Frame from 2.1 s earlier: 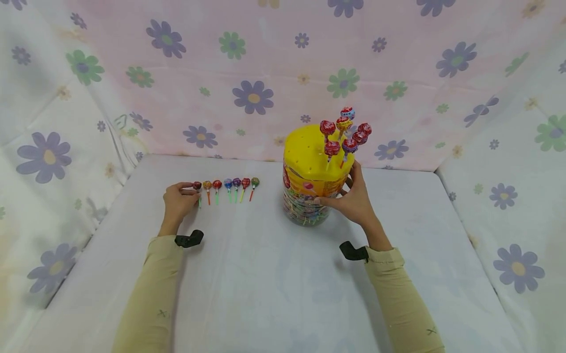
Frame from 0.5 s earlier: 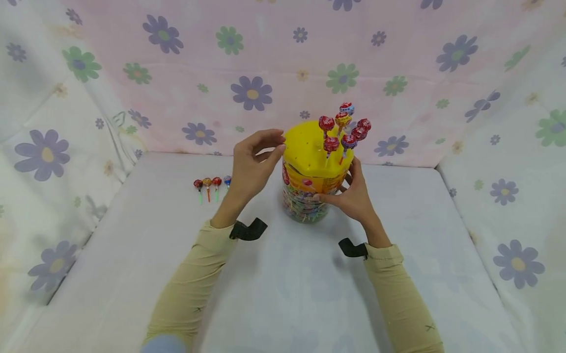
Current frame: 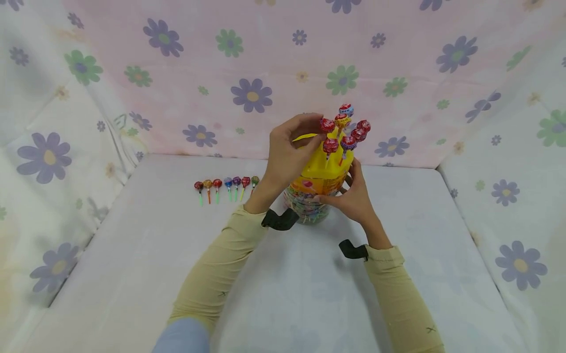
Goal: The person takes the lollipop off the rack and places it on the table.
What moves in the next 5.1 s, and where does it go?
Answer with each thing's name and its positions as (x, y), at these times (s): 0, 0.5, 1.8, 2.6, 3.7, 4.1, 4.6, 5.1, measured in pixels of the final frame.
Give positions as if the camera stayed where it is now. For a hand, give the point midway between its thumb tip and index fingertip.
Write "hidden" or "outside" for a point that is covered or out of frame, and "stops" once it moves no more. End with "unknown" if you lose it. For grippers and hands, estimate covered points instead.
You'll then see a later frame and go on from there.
red lollipop with yellow stick: (327, 127) (324, 122) (243, 193) (243, 197) stops
left hand: (318, 127) (317, 122) (237, 191) (237, 197) (263, 174) (298, 163) (323, 152) (323, 150)

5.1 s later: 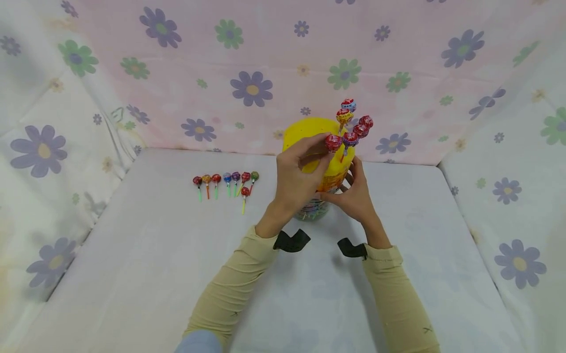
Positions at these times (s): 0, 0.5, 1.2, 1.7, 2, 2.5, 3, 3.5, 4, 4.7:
pinkish-red lollipop with yellow stick: (333, 144) (280, 162) (234, 189) (235, 194) stops
left hand: (324, 146) (276, 164) (228, 190) (228, 194) (231, 195) (230, 194) (247, 169) (295, 136) (335, 124) (333, 112)

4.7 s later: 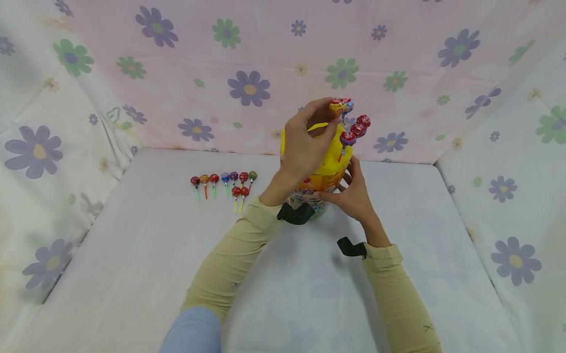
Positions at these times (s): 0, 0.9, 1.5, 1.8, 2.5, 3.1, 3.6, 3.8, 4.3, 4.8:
yellow-orange lollipop: (339, 109) (239, 134) (228, 187) (228, 193) stops
left hand: (331, 111) (235, 136) (221, 189) (221, 193) (220, 194) (237, 167) (291, 134) (313, 121) (336, 109) (341, 102)

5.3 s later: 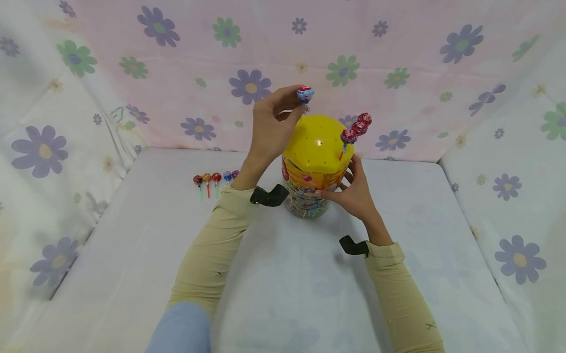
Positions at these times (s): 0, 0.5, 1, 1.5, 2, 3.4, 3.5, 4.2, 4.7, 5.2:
blue lollipop with red top: (305, 97) (240, 127) (217, 176) (220, 194) stops
purple lollipop with red stick: (348, 138) (348, 138) (348, 138) (348, 138) (348, 138) (350, 138) (350, 138) (301, 132) (236, 153) (212, 182)
left hand: (298, 98) (235, 127) (211, 176) (212, 194) (212, 190) (343, 139) (343, 138) (294, 131) (232, 152) (207, 180)

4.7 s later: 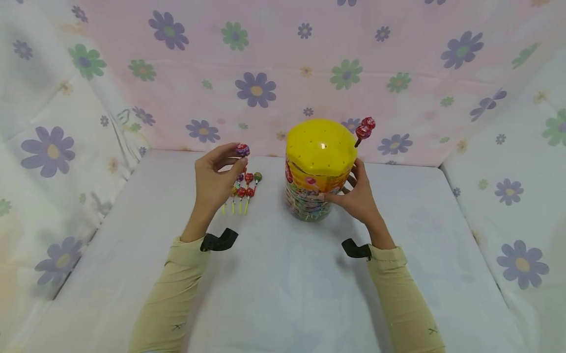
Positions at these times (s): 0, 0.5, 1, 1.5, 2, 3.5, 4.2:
purple lollipop with red stick: (242, 153) (218, 182) (212, 195) stops
dark red lollipop with yellow stick: (363, 133) (363, 133) (363, 133) (363, 133) (363, 133) (366, 133) (373, 120)
left hand: (238, 153) (212, 181) (207, 193) (207, 194) (207, 185) (358, 136) (365, 122)

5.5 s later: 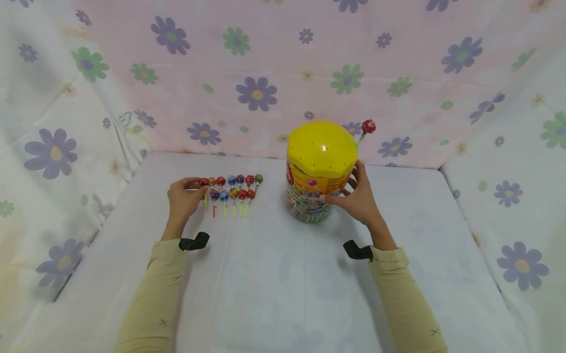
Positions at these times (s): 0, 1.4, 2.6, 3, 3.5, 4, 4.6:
dark red lollipop with yellow stick: (203, 185) hidden (208, 198) stops
red lollipop with green stick: (368, 128) (368, 128) (369, 127) (378, 114) (351, 106) (233, 122) (189, 191)
left hand: (199, 182) (231, 157) (365, 127) (373, 113) (344, 106) (229, 122) (183, 189)

